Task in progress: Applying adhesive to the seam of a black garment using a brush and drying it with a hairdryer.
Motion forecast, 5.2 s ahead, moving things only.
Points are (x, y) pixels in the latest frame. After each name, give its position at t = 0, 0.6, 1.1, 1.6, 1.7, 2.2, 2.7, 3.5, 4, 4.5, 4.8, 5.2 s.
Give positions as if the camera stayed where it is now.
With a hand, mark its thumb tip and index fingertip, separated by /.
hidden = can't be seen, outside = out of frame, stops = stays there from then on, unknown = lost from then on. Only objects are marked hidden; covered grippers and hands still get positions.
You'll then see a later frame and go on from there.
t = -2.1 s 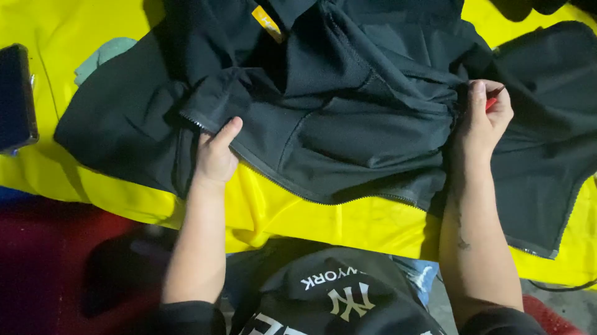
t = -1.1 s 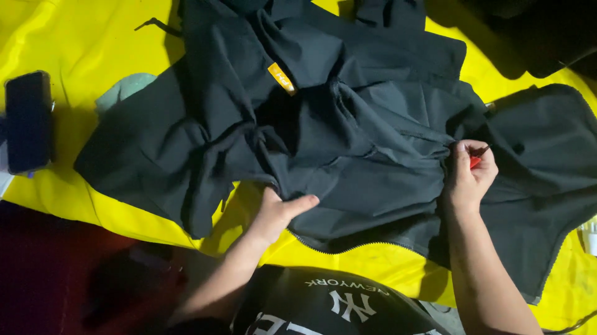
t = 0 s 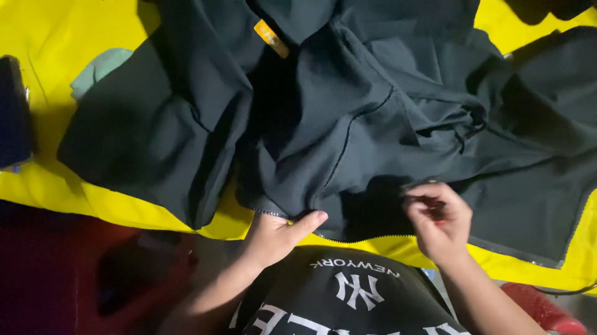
black zippered jacket: (350, 116) (354, 124) (357, 124) (354, 125) (352, 126) (354, 127) (356, 125) (373, 124) (355, 119) (347, 123) (348, 119) (368, 117)
red thread snips: (437, 220) (384, 240) (385, 241) (456, 223) (450, 224) (427, 233) (398, 249) (405, 240) (486, 250) (452, 250) (445, 248) (443, 246)
left hand: (318, 220)/(314, 197) (310, 216)/(302, 182) (322, 227)/(319, 206) (334, 221)/(324, 174) (337, 217)/(326, 180) (328, 212)/(314, 178) (325, 217)/(322, 186) (205, 143)/(215, 113) (194, 117)/(203, 90) unknown
right hand: (409, 203)/(408, 193) (354, 225)/(352, 223) (349, 231)/(349, 226) (431, 215)/(425, 229) (418, 214)/(412, 224) (389, 226)/(392, 217) (354, 249)/(362, 222) (399, 234)/(389, 226) (470, 242)/(473, 237) (443, 242)/(441, 232) (446, 249)/(436, 234) (434, 249)/(440, 228)

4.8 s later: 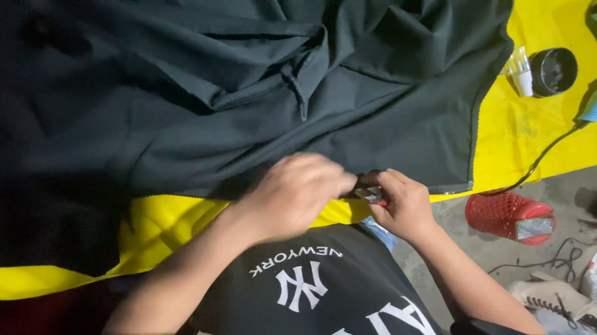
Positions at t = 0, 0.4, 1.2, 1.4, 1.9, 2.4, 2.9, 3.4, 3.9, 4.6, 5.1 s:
black zippered jacket: (224, 98) (243, 87) (275, 78) (271, 76) (221, 73) (251, 71) stops
red thread snips: (375, 197) (376, 194) (422, 188) (486, 175) (451, 170) (453, 168) (414, 177) (416, 174) (417, 172) (418, 173) (435, 157)
left hand: (332, 189)/(350, 184) (344, 163)/(337, 99) (341, 163)/(333, 105) (330, 149)/(315, 97) (254, 144)/(237, 89) (394, 171)/(405, 149) (395, 176)/(403, 139) stops
right hand: (377, 197)/(363, 185) (369, 200)/(368, 177) (418, 187)/(425, 180) (471, 161)/(477, 161) (439, 157)/(445, 154) (438, 168)/(462, 144) (405, 184)/(413, 165) (406, 178)/(408, 164) (403, 176)/(407, 165) (405, 176)/(409, 166) (423, 166)/(428, 153)

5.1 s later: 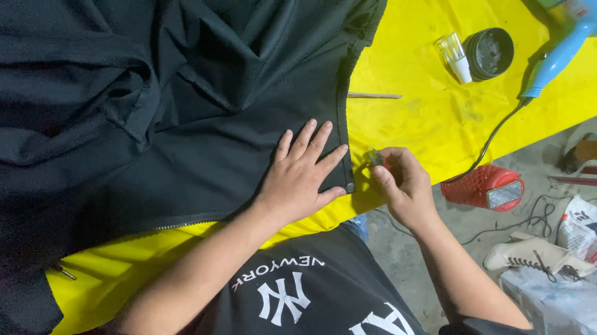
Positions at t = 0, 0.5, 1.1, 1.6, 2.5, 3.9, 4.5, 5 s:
black zippered jacket: (145, 116) (145, 116) (124, 118) (101, 124) (94, 131) stops
red thread snips: (381, 162) (378, 193) (365, 189) (339, 185) (320, 188) (300, 220) stops
left hand: (343, 188)/(347, 149) (334, 176)/(345, 149) (333, 242)/(331, 244) (304, 249)/(309, 236) (287, 222)/(289, 221) (280, 220)/(282, 235) stops
right hand: (370, 173)/(374, 158) (363, 190)/(356, 178) (346, 198)/(349, 169) (306, 193)/(321, 156) (297, 192)/(301, 164) (291, 230)/(297, 229) (291, 227)/(294, 231) (296, 230)/(300, 229)

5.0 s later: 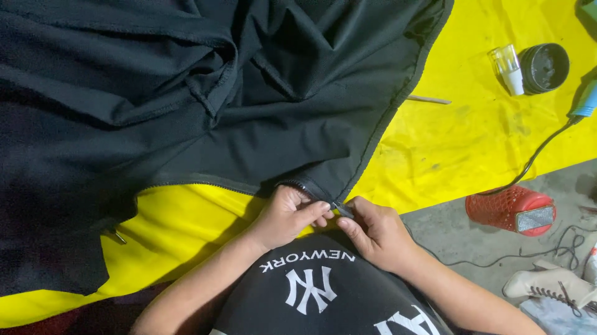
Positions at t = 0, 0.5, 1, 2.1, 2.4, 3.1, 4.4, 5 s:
red thread snips: (347, 212) (344, 216) (342, 213) (346, 213) (348, 215) (358, 238) (376, 176) (367, 181)
left hand: (328, 206)/(329, 220) (328, 206)/(329, 219) (329, 206)/(330, 217) (331, 213)/(330, 224) (332, 212)/(330, 224) (336, 235)/(343, 230) (303, 189)/(313, 191) (317, 202)/(320, 200)
right hand: (341, 221)/(343, 220) (338, 225)/(341, 224) (338, 222)/(339, 225) (341, 221)/(343, 225) (345, 222)/(345, 228) (347, 241)/(344, 224) (349, 179)/(351, 166) (345, 182)/(347, 168)

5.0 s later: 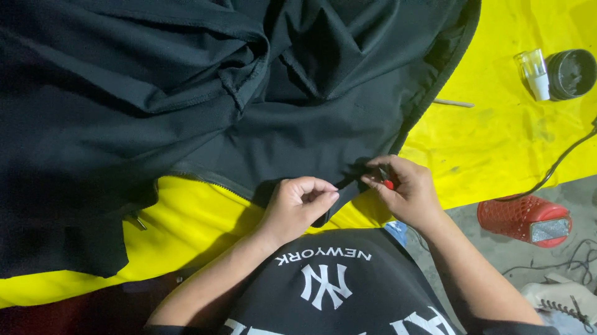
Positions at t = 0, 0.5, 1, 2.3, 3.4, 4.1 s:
red thread snips: (386, 180) (359, 216) (357, 210) stops
left hand: (337, 197)/(339, 196) (327, 188)/(332, 200) (328, 193)/(332, 208) (326, 194)/(330, 203) (318, 200)/(325, 206) (314, 193)/(321, 198)
right hand: (363, 179)/(366, 165) (346, 227)/(349, 204) (347, 217)/(345, 199) (346, 216)/(346, 199) (335, 221)/(336, 201) (337, 219)/(337, 199)

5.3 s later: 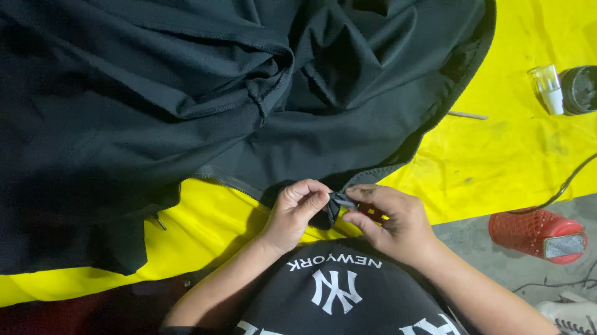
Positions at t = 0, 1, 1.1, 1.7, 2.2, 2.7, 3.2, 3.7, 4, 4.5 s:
black zippered jacket: (238, 102) (230, 105) (233, 105) (242, 119) (252, 121) (252, 121) (252, 122) (247, 108) (246, 106) (231, 86)
red thread snips: (362, 207) (363, 225) (362, 226) (460, 192) (391, 181) (363, 180) (457, 158) (469, 135) (490, 134) (530, 132)
thin brush stick: (467, 115) (467, 115) (467, 115) (467, 115) (467, 115) (467, 115) (467, 115) (494, 105) (511, 99) (542, 87)
left hand: (327, 196)/(333, 198) (348, 245)/(338, 215) (336, 230)/(337, 222) (326, 238)/(329, 233) (352, 193)/(338, 141) (352, 200)/(339, 140) (351, 186)/(336, 141) (325, 162)/(323, 129) (296, 201)/(285, 158) (291, 197)/(276, 153)
right hand: (347, 215)/(347, 195) (345, 219)/(346, 213) (349, 221)/(346, 214) (439, 194)/(433, 173) (378, 187)/(393, 160) (358, 193)/(365, 173) (441, 155)/(452, 134) (464, 129)/(472, 116) (446, 130)/(452, 121) (541, 94)/(564, 76)

